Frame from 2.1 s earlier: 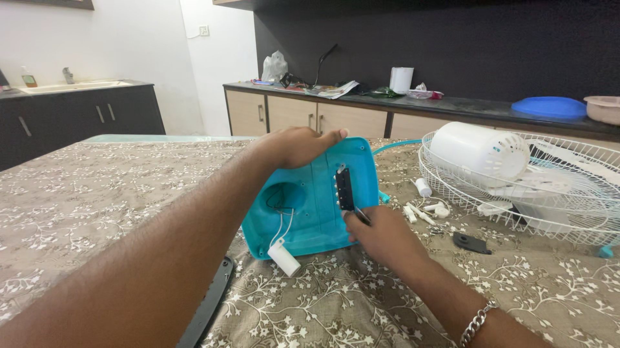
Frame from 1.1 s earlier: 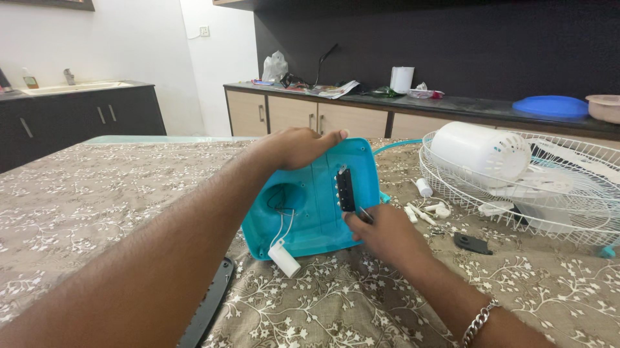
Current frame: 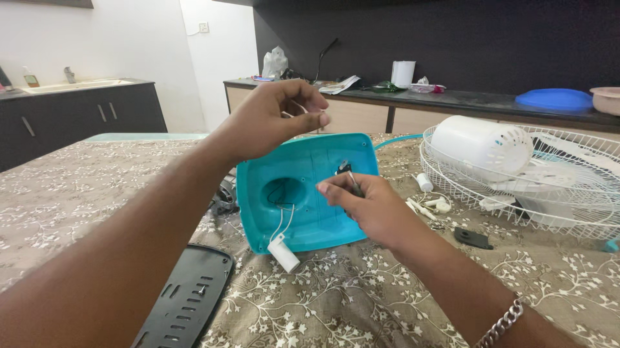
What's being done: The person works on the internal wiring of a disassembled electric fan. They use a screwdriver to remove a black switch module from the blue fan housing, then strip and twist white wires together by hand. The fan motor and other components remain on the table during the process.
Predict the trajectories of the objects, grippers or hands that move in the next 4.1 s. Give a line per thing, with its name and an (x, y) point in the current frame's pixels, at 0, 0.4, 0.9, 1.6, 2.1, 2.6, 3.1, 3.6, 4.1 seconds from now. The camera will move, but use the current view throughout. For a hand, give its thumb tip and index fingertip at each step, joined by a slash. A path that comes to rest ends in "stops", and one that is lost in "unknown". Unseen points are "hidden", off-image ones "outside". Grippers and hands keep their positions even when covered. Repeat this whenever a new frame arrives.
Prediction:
black switch module with white buttons: (345, 172) (345, 172) (345, 172) (345, 172) (345, 172) (345, 172) (345, 180) (357, 189) (429, 225)
green-handled screwdriver: (357, 190) (330, 258) (312, 292) (341, 291) (358, 283) (365, 200) (358, 182) (371, 184) (456, 211)
small metal screw: (317, 187) (278, 198) (242, 249) (195, 280) (213, 271) (213, 271) hidden hidden hidden
left hand: (325, 122)/(320, 109) (270, 205)/(278, 195) (242, 260)/(243, 253) (202, 271)/(197, 244) (203, 280)/(210, 241) (214, 212)/(202, 195) (315, 173)/(316, 120) (306, 176)/(321, 131) (304, 154)/(309, 129)
right hand: (323, 188)/(320, 195) (287, 198)/(287, 219) (256, 251)/(246, 266) (270, 256)/(267, 265) (296, 244)/(293, 252) (336, 208)/(338, 210) (329, 197)/(358, 181) (348, 189)/(358, 192) (429, 217)/(431, 229)

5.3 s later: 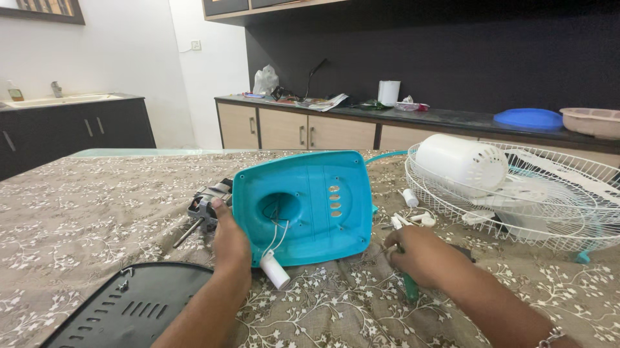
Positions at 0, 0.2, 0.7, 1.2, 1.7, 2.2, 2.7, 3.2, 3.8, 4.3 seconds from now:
green-handled screwdriver: (409, 283) (401, 286) (397, 281) (393, 274) stops
white capacitor with wires: (274, 271) (274, 271) (274, 271) (288, 250) (320, 236) (303, 262) (310, 255) (315, 258) (307, 263) (306, 258)
left hand: (215, 201)/(238, 212) (214, 201)/(239, 208) (213, 200)/(239, 206) (217, 201)/(234, 209) (276, 211)/(281, 220) (279, 215)/(284, 221) (274, 218)/(280, 217) (263, 215)/(270, 215) (290, 233)/(284, 224) (286, 225)/(286, 217)
right hand: (390, 260)/(387, 248) (377, 266)/(382, 252) (299, 244)/(321, 230) (270, 262)/(293, 247) (305, 233)/(311, 208) (298, 243)/(302, 231) (299, 219)/(296, 224) (308, 222)/(306, 228) (307, 215)/(306, 226) (297, 228)/(291, 236)

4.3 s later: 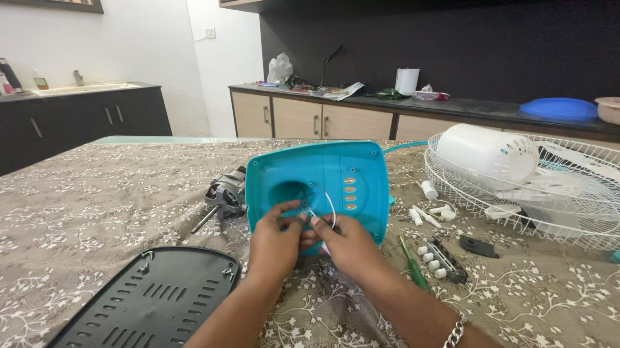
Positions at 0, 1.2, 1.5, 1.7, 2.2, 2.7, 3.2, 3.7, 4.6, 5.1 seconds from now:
white capacitor with wires: (325, 248) (337, 240) (343, 243) (343, 246) (342, 251) (339, 230) (361, 261) (373, 260) (383, 247) (395, 242)
left hand: (304, 215)/(303, 207) (295, 206)/(300, 203) (298, 207)/(298, 202) (301, 204)/(299, 197) (296, 204)/(295, 204) (320, 195)/(323, 196) (307, 188)/(324, 194) (333, 213)/(328, 212) (336, 229)/(337, 223) (315, 224)/(314, 215)
right hand: (314, 219)/(308, 226) (336, 210)/(329, 222) (336, 200)/(326, 210) (337, 202)/(326, 213) (334, 212)/(321, 219) (332, 209)/(329, 215) (344, 218)/(338, 226) (360, 222)/(354, 230) (357, 230)/(356, 230) (368, 226)/(367, 227)

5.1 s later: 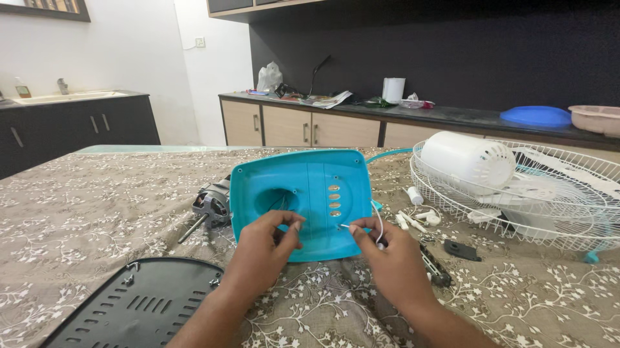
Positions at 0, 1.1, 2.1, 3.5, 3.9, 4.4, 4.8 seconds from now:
white capacitor with wires: (380, 246) (363, 233) (349, 239) (357, 240) (356, 245) (367, 239) (365, 239)
left hand: (301, 229)/(300, 220) (311, 223)/(313, 213) (318, 226)/(317, 213) (316, 223)/(295, 198) (312, 226)/(285, 194) (292, 215)/(267, 192) (312, 218)/(305, 199)
right hand: (353, 230)/(352, 231) (336, 220)/(338, 221) (329, 230)/(329, 222) (333, 229)/(331, 219) (332, 232)/(329, 221) (346, 223)/(346, 219) (335, 225)/(335, 216)

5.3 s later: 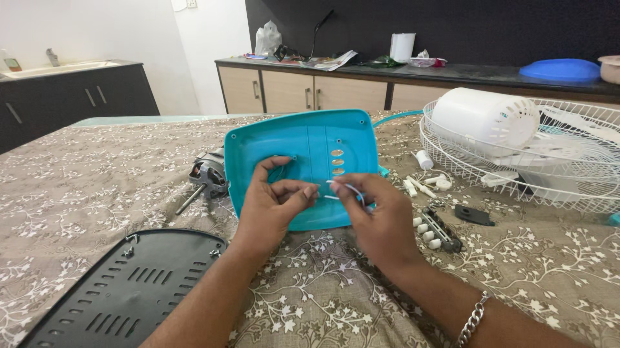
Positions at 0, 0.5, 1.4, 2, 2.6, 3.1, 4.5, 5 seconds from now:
green-handled screwdriver: hidden hidden hidden hidden (418, 253) hidden (379, 172) (368, 193)
white capacitor with wires: (366, 206) (366, 212) (363, 214) (360, 213) (333, 235) (328, 225) (304, 268) (288, 272)
left hand: (307, 189)/(288, 163) (313, 198)/(316, 188) (315, 204)/(318, 188) (305, 196)/(308, 189) (326, 195)/(334, 194) (322, 189)/(330, 191) (333, 251)/(332, 240) (330, 256)/(332, 244)
right hand: (337, 189)/(338, 181) (331, 197)/(332, 189) (331, 201)/(333, 194) (328, 199)/(329, 191) (335, 182)/(344, 185) (367, 185)/(374, 187) (366, 182)/(357, 195) (349, 211)/(351, 210)

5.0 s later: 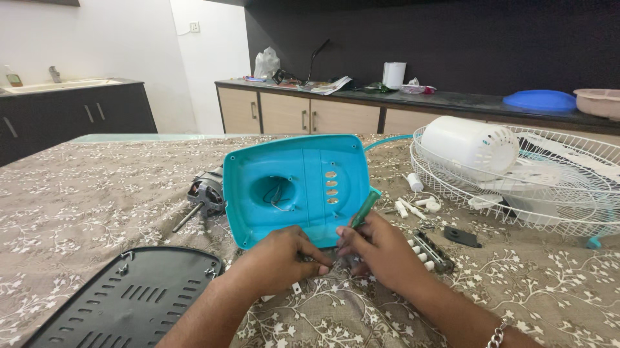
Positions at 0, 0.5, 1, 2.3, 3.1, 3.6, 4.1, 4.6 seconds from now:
green-handled screwdriver: (360, 215) (352, 224) (354, 223) (374, 220) hidden hidden hidden hidden
white capacitor with wires: (283, 291) (281, 292) (281, 292) (272, 296) (307, 266) (307, 276) (306, 276) (302, 281)
left hand: (323, 276)/(326, 264) (320, 275)/(323, 266) (321, 275)/(321, 266) (324, 267)/(321, 262) (319, 205)/(324, 203) (326, 219)/(330, 211) (327, 220)/(330, 214) (332, 227)/(333, 220)
right hand: (342, 231)/(344, 230) (338, 240)/(344, 237) (339, 239)/(343, 238) (361, 218)/(361, 193) (348, 193)/(339, 214) (336, 216)/(340, 235) (339, 220)/(339, 238) (343, 219)/(344, 239)

